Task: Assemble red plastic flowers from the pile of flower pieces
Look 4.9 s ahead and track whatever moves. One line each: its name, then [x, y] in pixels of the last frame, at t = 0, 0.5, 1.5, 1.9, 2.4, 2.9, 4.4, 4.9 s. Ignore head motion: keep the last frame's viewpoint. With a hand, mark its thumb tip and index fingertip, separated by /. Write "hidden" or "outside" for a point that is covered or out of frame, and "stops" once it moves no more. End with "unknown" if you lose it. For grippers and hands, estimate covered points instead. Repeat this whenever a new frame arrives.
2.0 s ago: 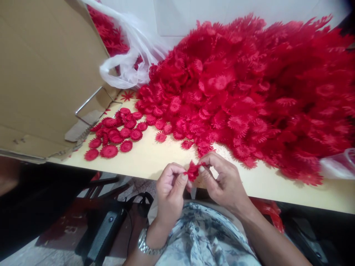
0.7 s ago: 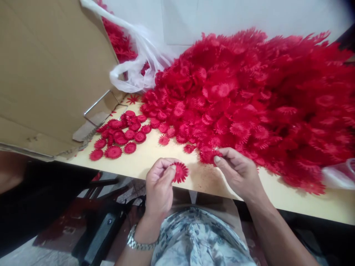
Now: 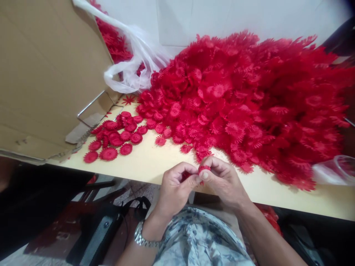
red fringed flower piece: [186, 176] [183, 164] [187, 151] [187, 151] [187, 151] [187, 151] [186, 152] hidden
red fringed flower piece: [204, 171] [205, 159] [211, 157] [210, 161] [205, 174] [210, 175] hidden hidden
left hand: [203, 176]/[200, 177] [181, 161]/[177, 166] [180, 156]/[181, 153] [202, 167]/[203, 169] [199, 174]/[196, 173] [208, 181]/[209, 183] [183, 156]/[183, 150] [201, 160]/[206, 159]
right hand: [199, 171]/[206, 177] [212, 159]/[210, 163] [212, 158]/[212, 165] [209, 166]/[208, 170] [204, 175]/[208, 183] [209, 179]/[213, 184] [228, 166]/[232, 148] [208, 162]/[202, 143]

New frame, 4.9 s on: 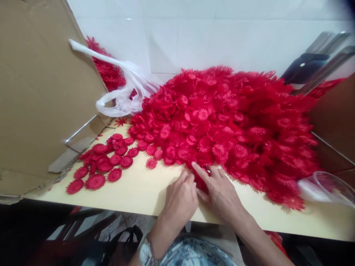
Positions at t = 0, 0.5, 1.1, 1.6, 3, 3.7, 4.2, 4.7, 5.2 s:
small stack of red petal pieces: hidden hidden [178, 176] [186, 178] [189, 192] [189, 204] [191, 206] [190, 199] [187, 195]
left hand: [192, 184]/[198, 182] [184, 177]/[193, 175] [184, 171]/[182, 172] [189, 172]/[186, 181] [189, 185]/[187, 190] [190, 187]/[184, 209] [192, 196]/[190, 201] [191, 190]/[187, 203] [190, 194]/[189, 199]
right hand: [200, 185]/[193, 165] [216, 160]/[204, 158] [223, 78]/[226, 64] [209, 173]/[200, 170] [202, 186]/[197, 188] [192, 199]/[194, 199] [219, 168]/[216, 169] [199, 193]/[197, 195] [198, 198]/[196, 199]

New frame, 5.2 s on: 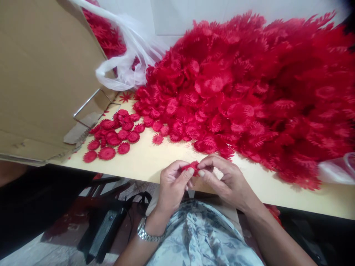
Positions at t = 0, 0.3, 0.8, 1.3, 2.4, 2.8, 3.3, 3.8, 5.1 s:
small stack of red petal pieces: [192, 168] [189, 173] [193, 174] [193, 173] [188, 175] [193, 174] [188, 178] stops
left hand: [194, 167]/[193, 172] [188, 164]/[184, 177] [194, 173]/[195, 182] [192, 168]/[193, 174] [185, 168]/[189, 173] [194, 170]/[196, 173] [190, 168]/[184, 184] [191, 174]/[190, 182] [182, 171]/[184, 181]
right hand: [202, 171]/[200, 172] [204, 168]/[202, 173] [202, 169]/[201, 178] [223, 142]/[224, 140] [227, 145]/[225, 136] [198, 169]/[198, 177] [193, 175]/[194, 175] [196, 172]/[192, 176] [228, 146]/[225, 144]

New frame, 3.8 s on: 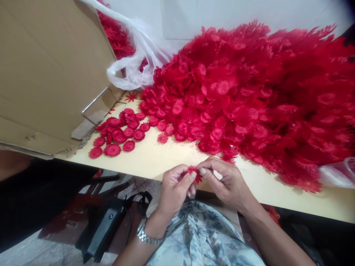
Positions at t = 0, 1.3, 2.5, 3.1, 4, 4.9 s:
small stack of red petal pieces: [195, 174] [193, 174] [197, 172] [191, 166] [191, 165] [207, 165]
left hand: [197, 171]/[196, 180] [189, 168]/[190, 178] [193, 168]/[195, 183] [190, 162]/[191, 165] [184, 159]/[186, 170] [190, 151]/[194, 154]
right hand: [202, 170]/[198, 173] [233, 146]/[230, 144] [202, 170]/[203, 178] [235, 133]/[233, 127] [227, 146]/[225, 150] [213, 147]/[213, 159]

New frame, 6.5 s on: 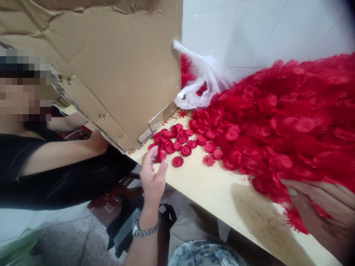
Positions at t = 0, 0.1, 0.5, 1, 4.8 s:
round layered red flower: [160, 155] [183, 164] [252, 197] [291, 210] hidden
left hand: [169, 160]/[162, 148] [183, 167]/[182, 154] [238, 184]/[249, 185] [267, 178]/[275, 191] [206, 133]/[203, 135]

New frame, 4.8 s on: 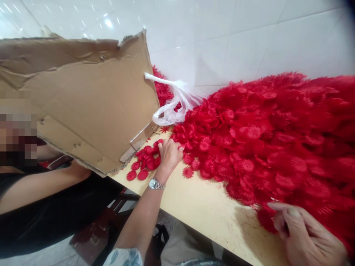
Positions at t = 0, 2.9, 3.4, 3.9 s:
small round red flower: hidden hidden [155, 138] [151, 154]
left hand: [183, 148]/[182, 150] [165, 141]/[163, 137] [157, 141]/[159, 139] [156, 153]/[158, 148]

